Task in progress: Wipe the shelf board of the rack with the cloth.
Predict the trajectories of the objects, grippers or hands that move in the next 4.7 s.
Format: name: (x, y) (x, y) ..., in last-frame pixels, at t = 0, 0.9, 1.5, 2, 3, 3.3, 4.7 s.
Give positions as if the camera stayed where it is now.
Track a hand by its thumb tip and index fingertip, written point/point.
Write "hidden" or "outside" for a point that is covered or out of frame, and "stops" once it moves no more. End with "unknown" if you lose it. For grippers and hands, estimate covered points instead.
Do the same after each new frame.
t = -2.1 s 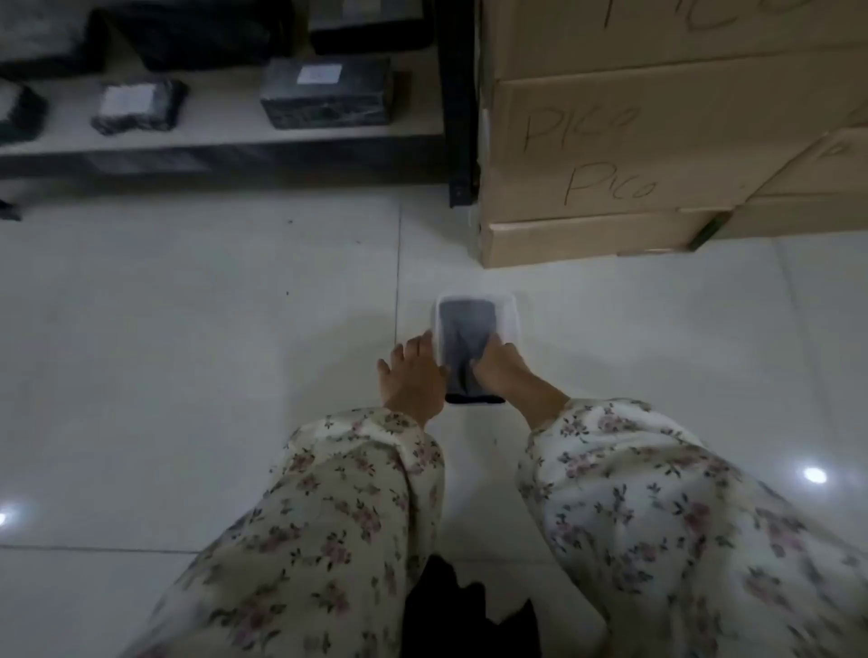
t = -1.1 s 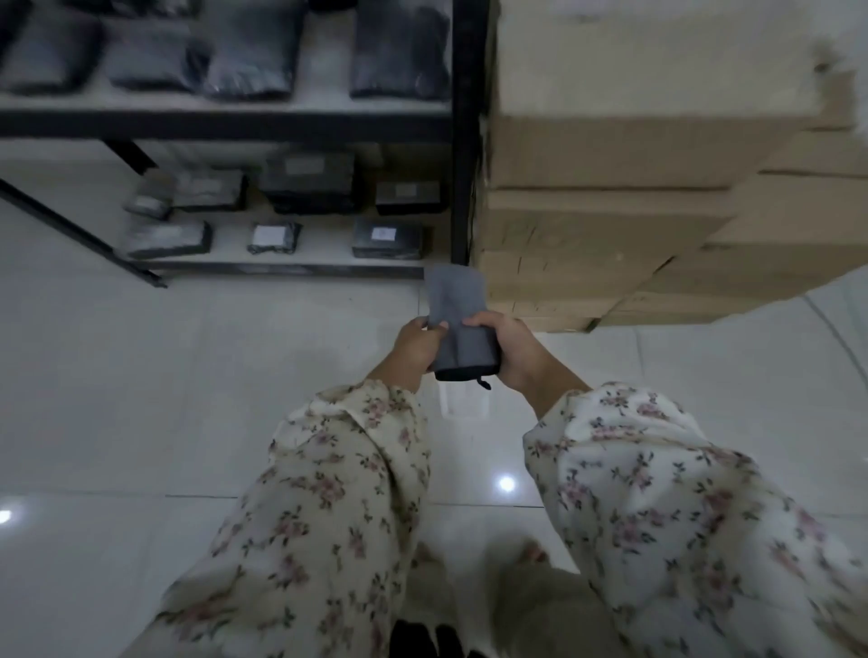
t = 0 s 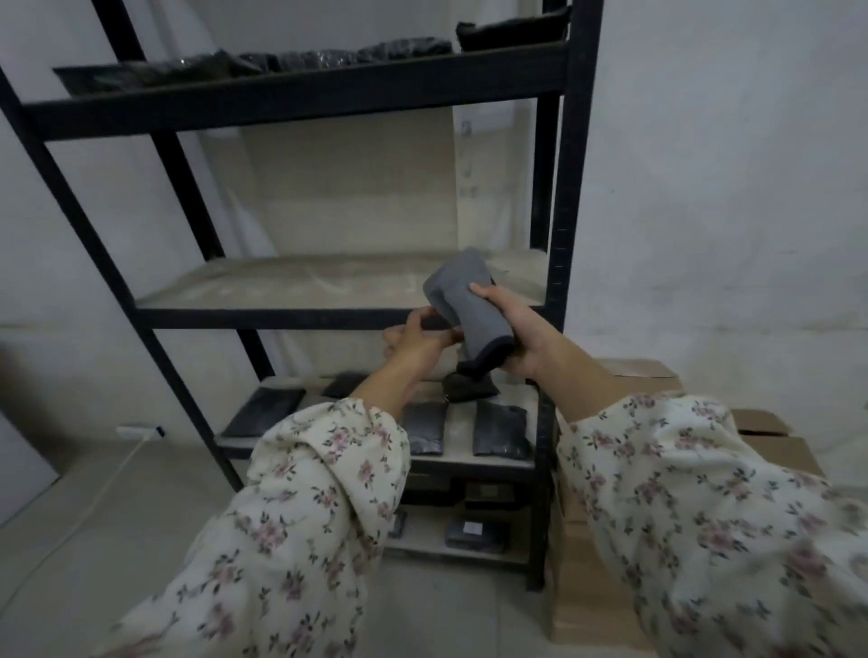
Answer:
folded gray cloth with black trim: (471, 312) (539, 264) (524, 267) (508, 270) (511, 246) (487, 258) (482, 245)
left hand: (459, 326)/(438, 313) (456, 287)/(458, 275) (454, 286)/(459, 275) (453, 282)/(457, 270) (453, 270)/(460, 262) (454, 270)/(460, 263) (428, 278)/(438, 272)
right hand: (468, 288)/(460, 311) (528, 276)/(536, 271) (516, 271)/(523, 266) (502, 275)/(511, 275) (510, 243)/(519, 245) (484, 253)/(489, 256) (477, 247)/(470, 244)

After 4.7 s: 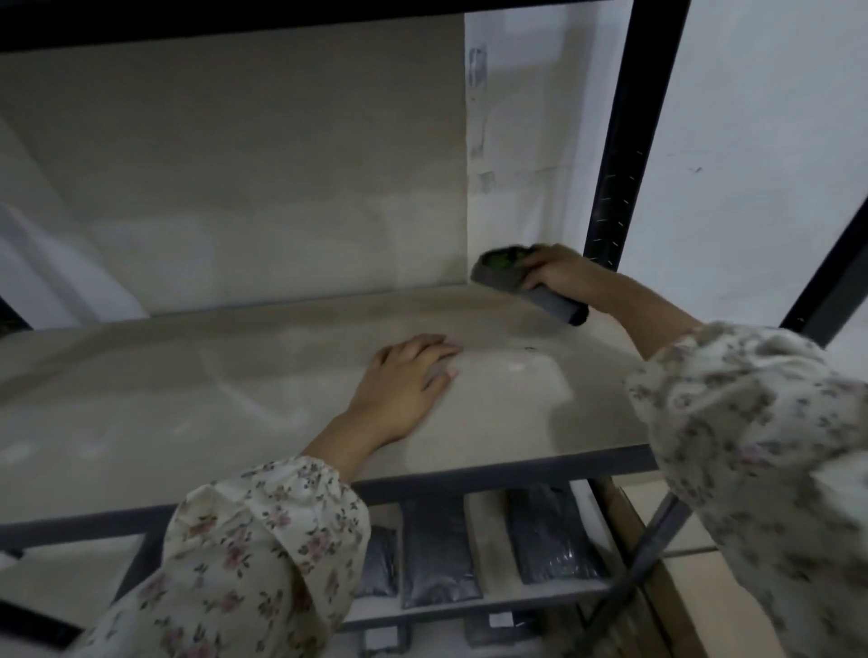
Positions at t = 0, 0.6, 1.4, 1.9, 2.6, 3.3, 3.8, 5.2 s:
folded gray cloth with black trim: (526, 285) (520, 304) (556, 337) (570, 354) (499, 435) (506, 347) (433, 325) (398, 291)
left hand: (451, 366)/(460, 343) (451, 365)/(459, 343) (454, 395)/(459, 361) (453, 401)/(458, 367) (437, 428)/(447, 386) (408, 398)/(410, 359) (398, 366)/(396, 335) (370, 374)/(379, 353)
right hand: (520, 289)/(503, 280) (531, 308)/(510, 308) (557, 345)/(545, 354) (578, 354)/(566, 360) (503, 430)/(491, 429) (505, 367)/(515, 359) (432, 334)/(415, 314) (405, 295)/(390, 292)

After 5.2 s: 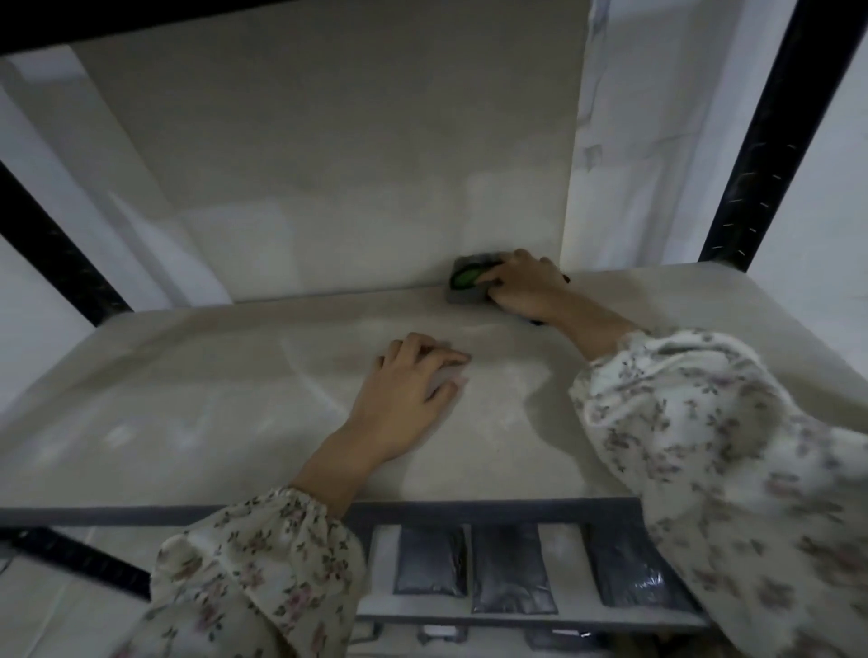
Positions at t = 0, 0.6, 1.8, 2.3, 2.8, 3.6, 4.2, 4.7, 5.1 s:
folded gray cloth with black trim: (483, 282) (483, 354) (449, 284) (475, 334) (477, 332) (548, 458) (552, 363) (557, 361) (597, 405)
left hand: (459, 376)/(468, 352) (440, 417)/(450, 383) (443, 292)/(440, 264) (477, 353)/(476, 311) (491, 344)/(474, 304) (569, 485)/(549, 422) (577, 379)/(550, 346) (583, 381)/(552, 347) (619, 408)/(607, 388)
right hand: (492, 288)/(473, 284) (495, 349)/(465, 356) (462, 290)/(488, 290) (581, 392)/(569, 358) (623, 444)/(582, 381) (657, 521)/(618, 403) (650, 522)/(622, 397) (683, 520)/(650, 397) (683, 517)/(649, 399)

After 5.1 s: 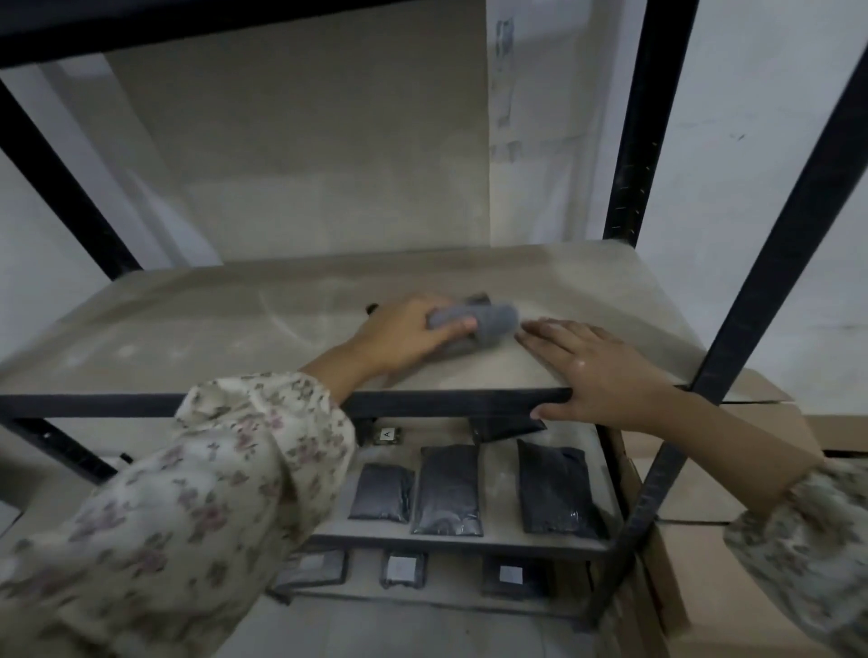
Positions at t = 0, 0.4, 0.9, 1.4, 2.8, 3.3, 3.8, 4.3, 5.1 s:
folded gray cloth with black trim: (464, 320) (463, 386) (430, 337) (487, 307) (373, 254) (334, 282) (317, 309) (302, 317) (290, 373)
left hand: (473, 319)/(478, 312) (468, 385)/(470, 376) (421, 310)/(442, 317) (346, 346)/(358, 321) (293, 322)/(314, 303) (290, 324)/(311, 306) (246, 337)/(267, 324) stops
right hand: (530, 410)/(518, 327) (530, 409)/(519, 327) (481, 351)/(470, 330) (480, 305)/(500, 279) (367, 264)/(366, 256) (319, 287)/(315, 291) (314, 316)/(296, 312) (306, 328)/(292, 317) (302, 387)/(276, 375)

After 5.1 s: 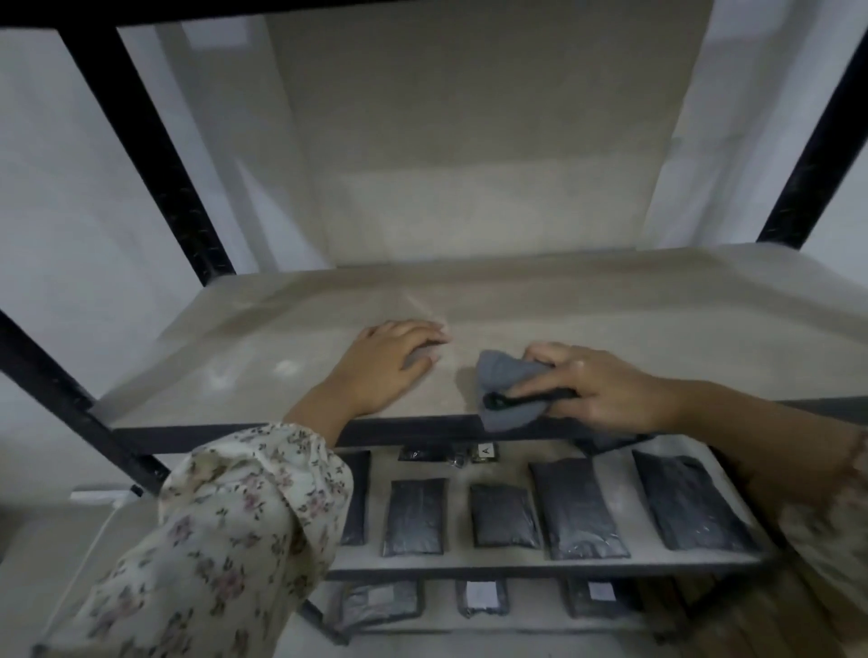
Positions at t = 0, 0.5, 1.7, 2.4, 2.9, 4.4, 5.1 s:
folded gray cloth with black trim: (521, 391) (508, 371) (551, 323) (489, 301) (385, 265) (412, 267) (418, 323)
left hand: (437, 351)/(449, 335) (442, 375)/(453, 342) (443, 375)/(455, 344) (459, 285)/(464, 271) (400, 268)/(389, 230) (412, 271)/(424, 266) (410, 337)/(430, 317)
right hand: (539, 407)/(501, 394) (520, 391)/(488, 365) (555, 349)/(535, 323) (498, 285)/(462, 306) (481, 306)/(493, 294) (483, 313)/(487, 290) (477, 348)/(476, 309)

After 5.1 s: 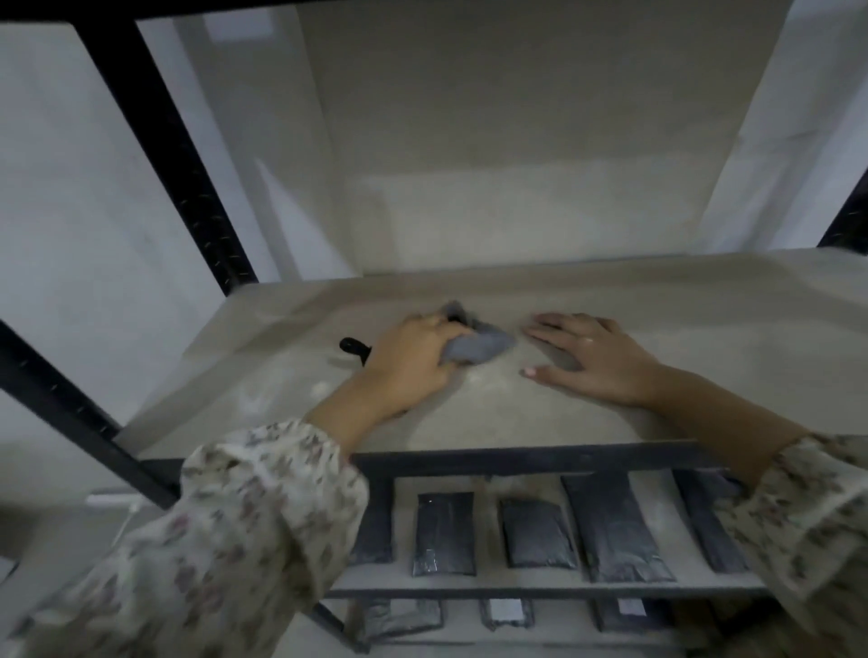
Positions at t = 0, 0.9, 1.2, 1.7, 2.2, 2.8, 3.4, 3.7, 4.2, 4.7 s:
folded gray cloth with black trim: (461, 341) (455, 354) (455, 346) (564, 310) (497, 351) (474, 358) (454, 352) (347, 339) (337, 290) (341, 310)
left hand: (452, 355)/(472, 334) (448, 368)/(461, 348) (454, 320)/(464, 327) (426, 356)/(410, 325) (377, 371)/(385, 349) (333, 403)/(354, 374) (289, 381)/(299, 356) (286, 372)/(295, 345) (284, 375)/(293, 346) (265, 364)/(267, 334)
right hand: (528, 370)/(521, 323) (536, 386)/(527, 333) (504, 324)/(475, 343) (535, 297)/(569, 248) (487, 356)/(482, 327) (472, 365)/(463, 330) (448, 346)/(456, 317) (342, 336)/(345, 314) (320, 287)/(322, 266) (326, 320)/(308, 303)

